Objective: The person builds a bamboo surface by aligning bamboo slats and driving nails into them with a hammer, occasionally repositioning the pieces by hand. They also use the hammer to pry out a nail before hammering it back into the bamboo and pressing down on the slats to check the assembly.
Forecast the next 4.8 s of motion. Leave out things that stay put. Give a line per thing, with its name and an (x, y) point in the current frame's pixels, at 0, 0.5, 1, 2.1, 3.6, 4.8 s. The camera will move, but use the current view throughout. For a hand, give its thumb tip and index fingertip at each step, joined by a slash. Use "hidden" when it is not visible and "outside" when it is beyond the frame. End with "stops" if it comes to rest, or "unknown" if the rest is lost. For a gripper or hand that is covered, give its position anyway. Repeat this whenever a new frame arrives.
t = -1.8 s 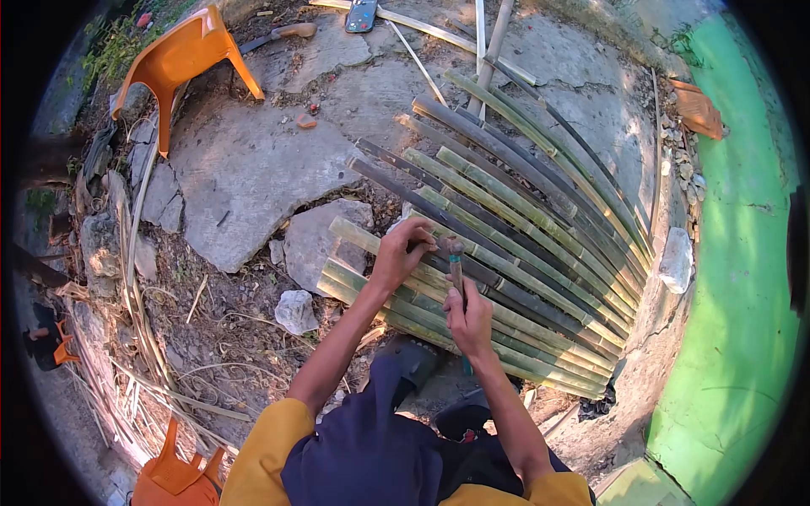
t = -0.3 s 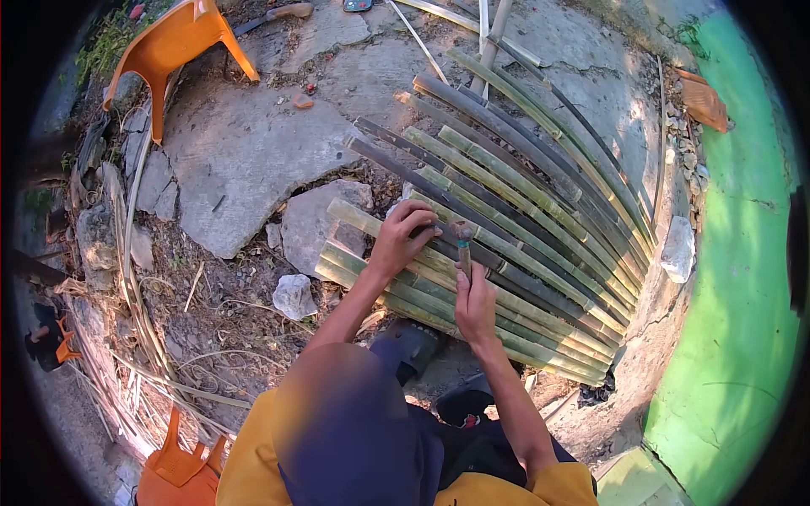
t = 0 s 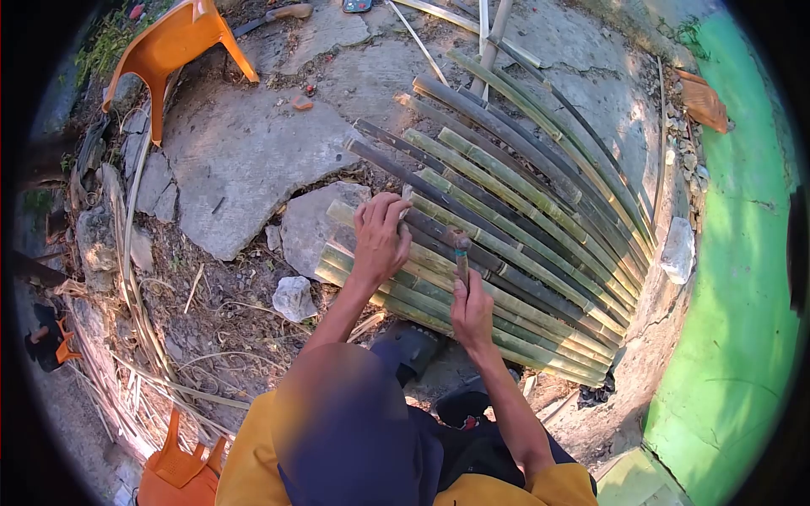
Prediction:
left hand: (411, 217)/(407, 200) (411, 197)/(399, 199) stops
right hand: (458, 278)/(461, 268) (454, 276)/(456, 263) (460, 276)/(464, 264) (461, 276)/(461, 273) (454, 263)/(455, 267) (439, 265)/(439, 266)

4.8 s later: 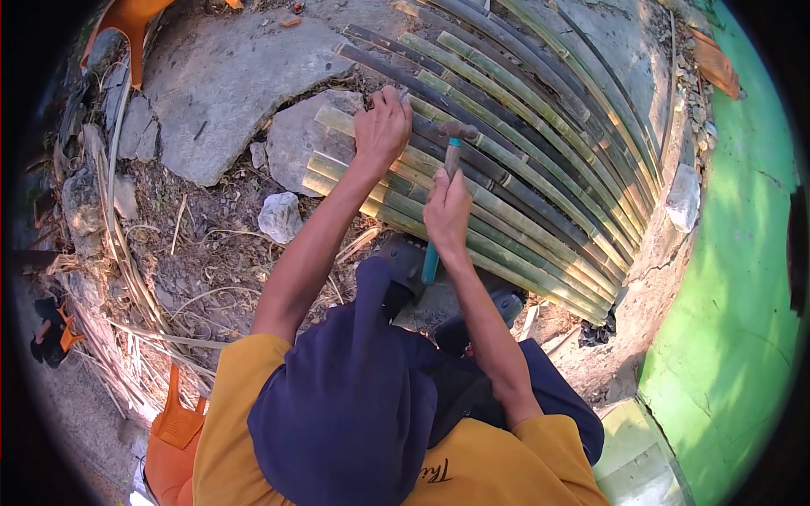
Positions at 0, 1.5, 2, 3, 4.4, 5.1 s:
hammer with teal grip: (451, 167) (446, 172) (484, 171) (462, 165) (527, 170) (544, 188)
left hand: (408, 98)/(393, 98) (406, 94)/(393, 98) (406, 94)/(393, 97) (405, 93)/(392, 97) (385, 105)/(370, 106) (402, 101)/(385, 72)
right hand: (438, 168)/(439, 171) (435, 172)/(428, 178) (473, 158)/(461, 164) (460, 158)/(463, 160) (520, 165)/(516, 183) (539, 184)/(534, 203)

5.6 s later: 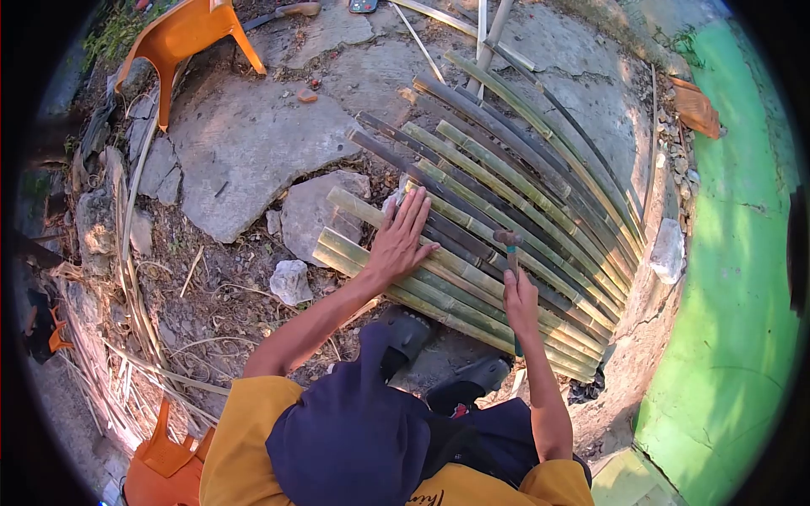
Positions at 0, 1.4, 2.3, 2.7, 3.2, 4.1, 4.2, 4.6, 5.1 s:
hammer with teal grip: (513, 267) (566, 393) (571, 394) (571, 394) (571, 398) (570, 400) stops
left hand: (439, 240)/(426, 193) (419, 204)/(390, 184) (414, 211)/(393, 189) (392, 226)/(361, 217) (398, 227)/(363, 211) (416, 199)/(400, 194) (421, 210)/(403, 196) (539, 294)/(553, 246) (531, 247)/(533, 212)
right hand: (509, 267)/(508, 279) (566, 389)/(570, 390) (570, 389)/(570, 391) (569, 387)/(570, 389) (568, 390)/(568, 392) (566, 396)/(565, 398) (566, 397)/(564, 400) (557, 400)/(557, 402) (566, 391)/(566, 391)

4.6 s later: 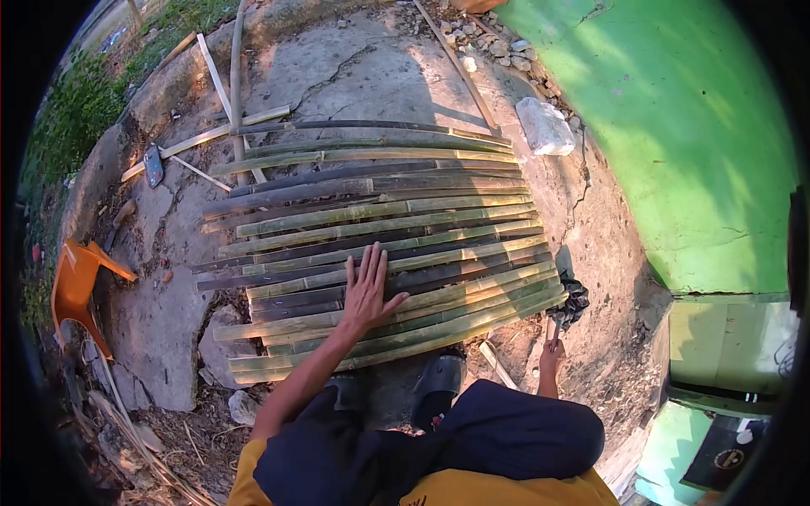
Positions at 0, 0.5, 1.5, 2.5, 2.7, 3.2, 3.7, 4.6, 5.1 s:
hammer with teal grip: (554, 338) (556, 332) (556, 337) (558, 336) (557, 338) (563, 331) (575, 306) (578, 292) (576, 300)
thin dark bamboo slat: (375, 238) (375, 238) (347, 239) (359, 251) (360, 251) (393, 248) (375, 241) (374, 250) (368, 250)
left hand: (405, 289)/(379, 244) (351, 265)/(332, 238) (242, 271)/(235, 275) (230, 268)/(223, 259) (235, 274)/(226, 265) (251, 276)/(249, 268) (254, 286)/(247, 264) (260, 284)/(249, 263) (261, 285)/(249, 262)
right hand: (547, 337)/(549, 339) (548, 324)/(551, 322) (544, 325)/(546, 328) (544, 326)/(546, 328) (544, 327)/(545, 329) (559, 327)/(561, 328) (573, 292)/(580, 293) (560, 280)/(568, 282) (562, 290)/(569, 293)

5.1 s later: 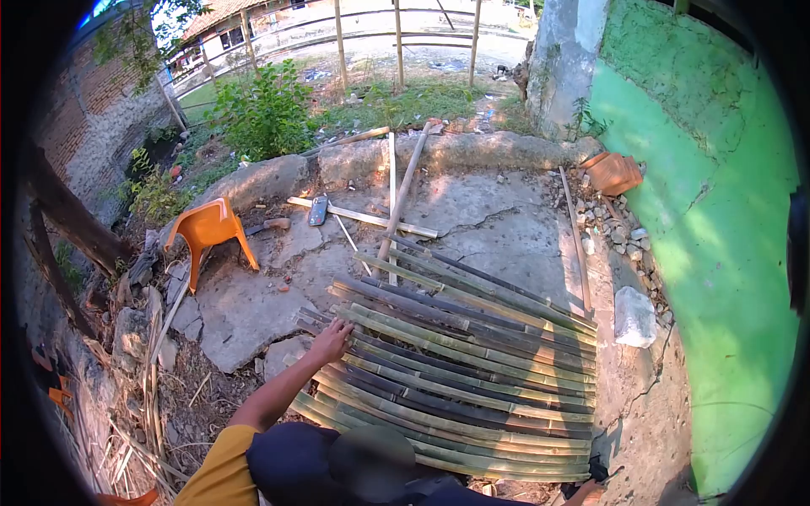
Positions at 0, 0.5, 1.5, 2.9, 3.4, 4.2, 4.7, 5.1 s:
hammer with teal grip: (597, 486) (585, 493) (583, 498) outside outside stops
small black plastic bag: (586, 477) (587, 477) (587, 482) outside outside stops
thin dark bamboo slat: (443, 373) (458, 381) (448, 366) stops
left hand: (350, 341)/(352, 322) (345, 338)/(352, 321) (423, 469)/(458, 465) (423, 467)/(441, 468) (421, 455)/(436, 452) (394, 370)/(391, 337) (375, 351)/(356, 321) (372, 361)/(356, 330)
right hand: (589, 473)/(595, 478) (583, 481)/(592, 482) (582, 484)/(585, 489) outside (576, 498)/outside (586, 499)/(588, 503) (587, 497)/(588, 502) (590, 493)/(591, 498)

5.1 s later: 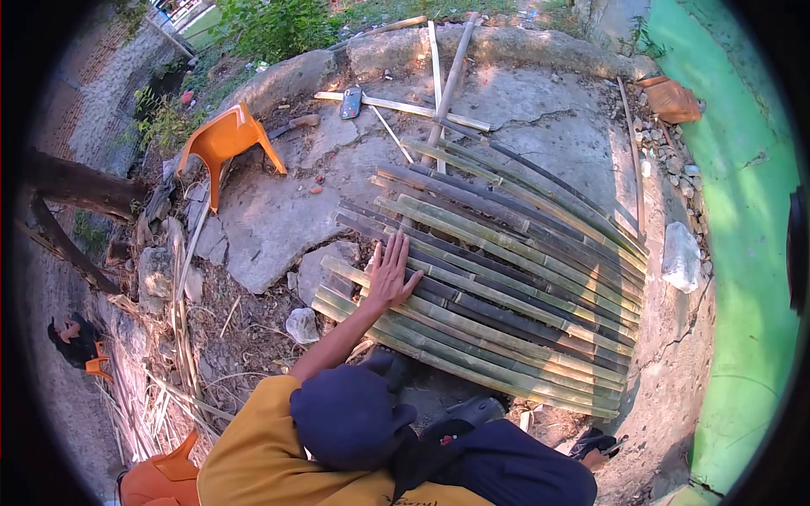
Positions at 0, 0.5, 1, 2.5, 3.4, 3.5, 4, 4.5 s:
hammer with teal grip: (605, 452) (609, 461) (633, 467) (593, 300) (563, 311) (560, 308) (532, 303) (444, 251)
green bamboo slat: (524, 250) (524, 250) (524, 250) (524, 250) (505, 246) (502, 249) (490, 230) (490, 230)
left hand: (422, 269)/(405, 233) (422, 268)/(403, 233) (418, 262)/(401, 230) (405, 221)/(399, 221) (405, 228)/(398, 222) (406, 233)/(399, 227) (396, 236)/(389, 231) (387, 232)/(384, 227)
right hand: (613, 436)/(613, 441) (616, 437)/(615, 443) (639, 446)/(637, 449) (571, 294)/(578, 299) (544, 309)/(549, 312) (540, 307)/(546, 310) (514, 300)/(519, 302) (423, 244)/(434, 248)

